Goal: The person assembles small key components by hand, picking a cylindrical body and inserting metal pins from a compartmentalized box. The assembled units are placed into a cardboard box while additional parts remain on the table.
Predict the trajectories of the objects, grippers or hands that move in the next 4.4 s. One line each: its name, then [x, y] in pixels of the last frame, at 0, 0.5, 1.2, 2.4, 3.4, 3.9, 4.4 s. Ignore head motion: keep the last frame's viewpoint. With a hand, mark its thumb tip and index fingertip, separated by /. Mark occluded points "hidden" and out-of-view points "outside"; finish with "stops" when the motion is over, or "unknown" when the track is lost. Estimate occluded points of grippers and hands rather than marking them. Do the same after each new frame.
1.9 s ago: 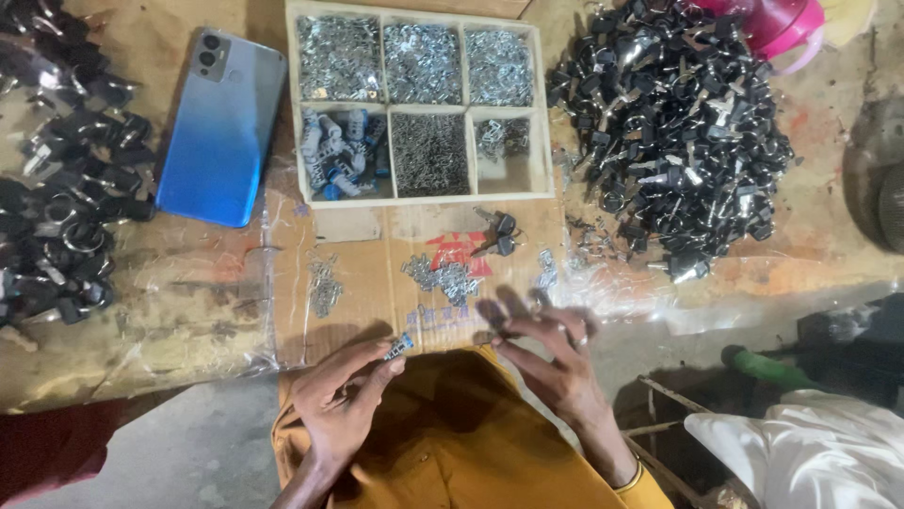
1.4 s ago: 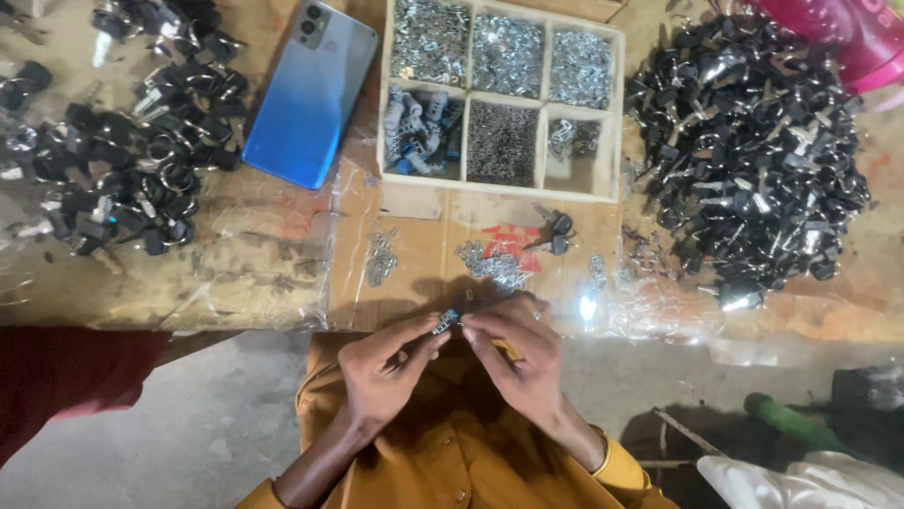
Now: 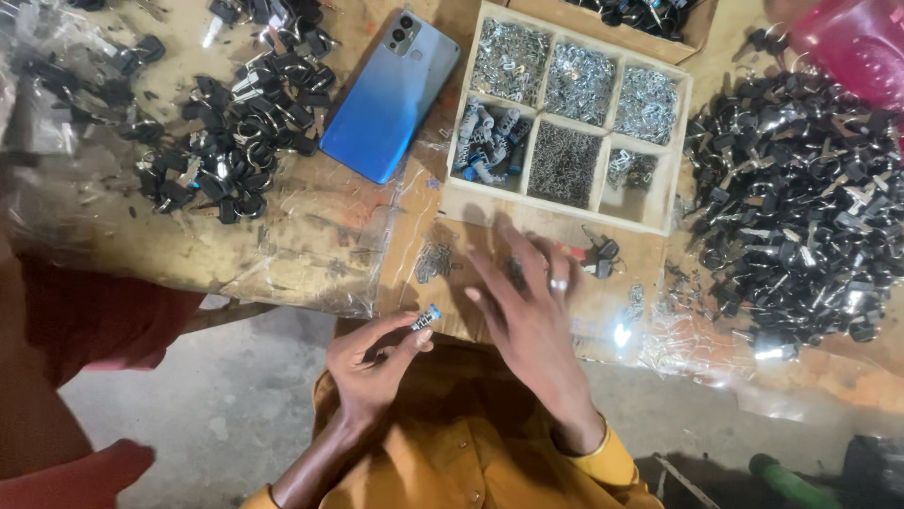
silver lock cylinder with blue end: [425, 318] [434, 324] [448, 329] [435, 327] [459, 330] [434, 319] [471, 330]
left hand: [420, 336]/[413, 313] [428, 341]/[421, 319] [440, 345]/[435, 323] [426, 344]/[419, 323] [447, 348]/[442, 327] [426, 337]/[418, 314] [462, 347]/[458, 327]
right hand: [468, 297]/[467, 254] [481, 365]/[487, 336] [491, 362]/[484, 347] [464, 356]/[471, 326] [471, 343]/[469, 320] [468, 353]/[472, 324] [504, 343]/[507, 334]

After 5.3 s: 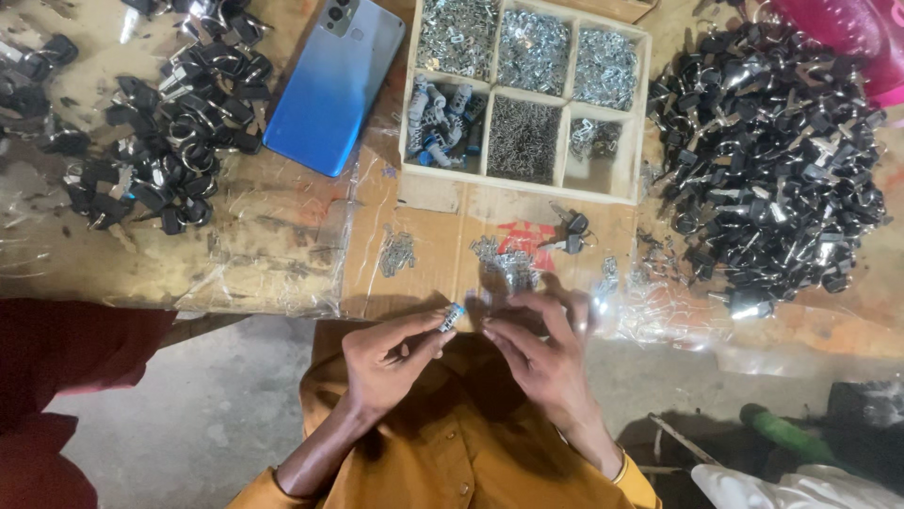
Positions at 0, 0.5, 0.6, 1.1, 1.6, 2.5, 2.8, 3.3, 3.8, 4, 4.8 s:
silver lock cylinder with blue end: [451, 317] [451, 318] [452, 319] [448, 325] [434, 324] [438, 323] [446, 317] [459, 314] [471, 329] [469, 329] [457, 327]
black-headed keys on a ring: [571, 232] [571, 232] [571, 232] [571, 232] [571, 232] [571, 232] [571, 232] [571, 232] [571, 232] [571, 232] [526, 320]
left hand: [442, 335]/[439, 313] [440, 335]/[435, 314] [438, 339]/[434, 314] [434, 337]/[428, 322] [420, 340]/[415, 320] [425, 340]/[421, 318] [437, 336]/[430, 313] [449, 332]/[442, 309] [458, 343]/[460, 334] [455, 357]/[463, 342] [455, 330]/[459, 311]
right hand: [486, 334]/[489, 322] [471, 337]/[473, 327] [468, 335]/[477, 324] [504, 319]/[504, 299] [554, 311]/[579, 282] [502, 370]/[508, 363] [480, 331]/[481, 322] [476, 329]/[484, 316] [472, 350]/[479, 319] [467, 371]/[482, 345] [518, 326]/[517, 310]

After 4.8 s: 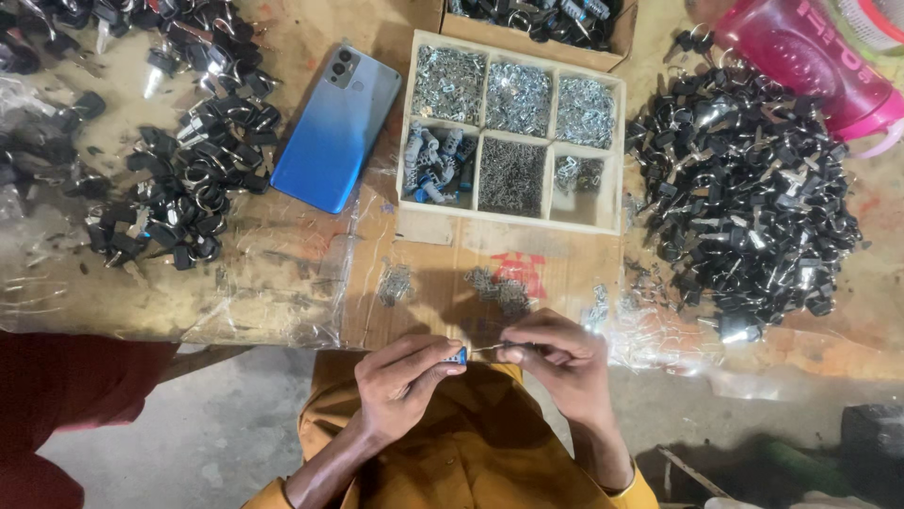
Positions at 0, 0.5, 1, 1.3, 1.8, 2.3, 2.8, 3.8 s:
black-headed keys on a ring: [520, 348] [500, 362] hidden hidden hidden hidden hidden hidden
black-headed keys on a ring: hidden hidden hidden hidden hidden hidden [671, 291] [658, 261]
left hand: [452, 360]/[455, 341] [459, 365]/[455, 349] [470, 360]/[455, 331] [463, 349]/[453, 329] [455, 341]/[454, 319] [453, 180]/[455, 149] [442, 166]/[451, 146] [480, 188]/[471, 171]
right hand: [514, 354]/[513, 338] [482, 367]/[481, 347] [733, 95]/[726, 90] [605, 14]/outside [690, 226]/[701, 191] [689, 250]/[709, 226] [646, 276]/[644, 261] [637, 254]/[645, 251]

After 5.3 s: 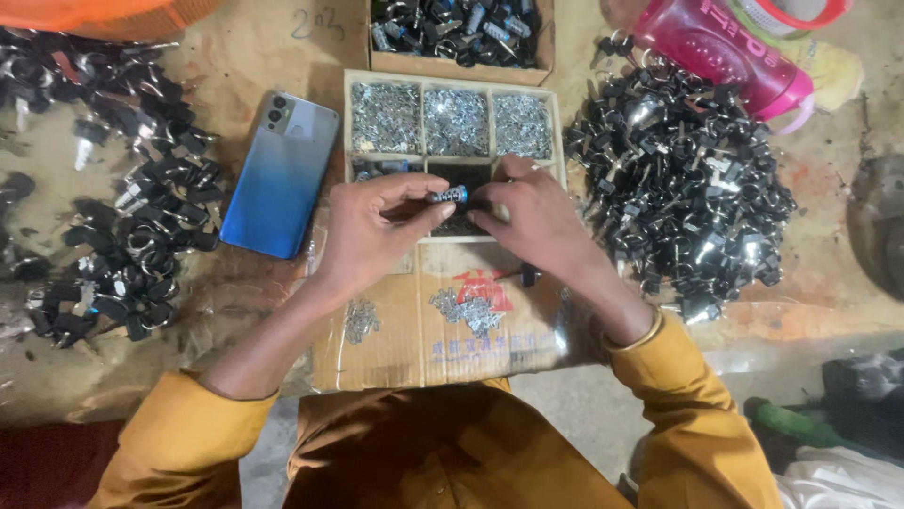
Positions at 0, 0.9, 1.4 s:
right hand: [478, 218]/[480, 204] [478, 183]/[481, 175] [478, 197]/[464, 185]

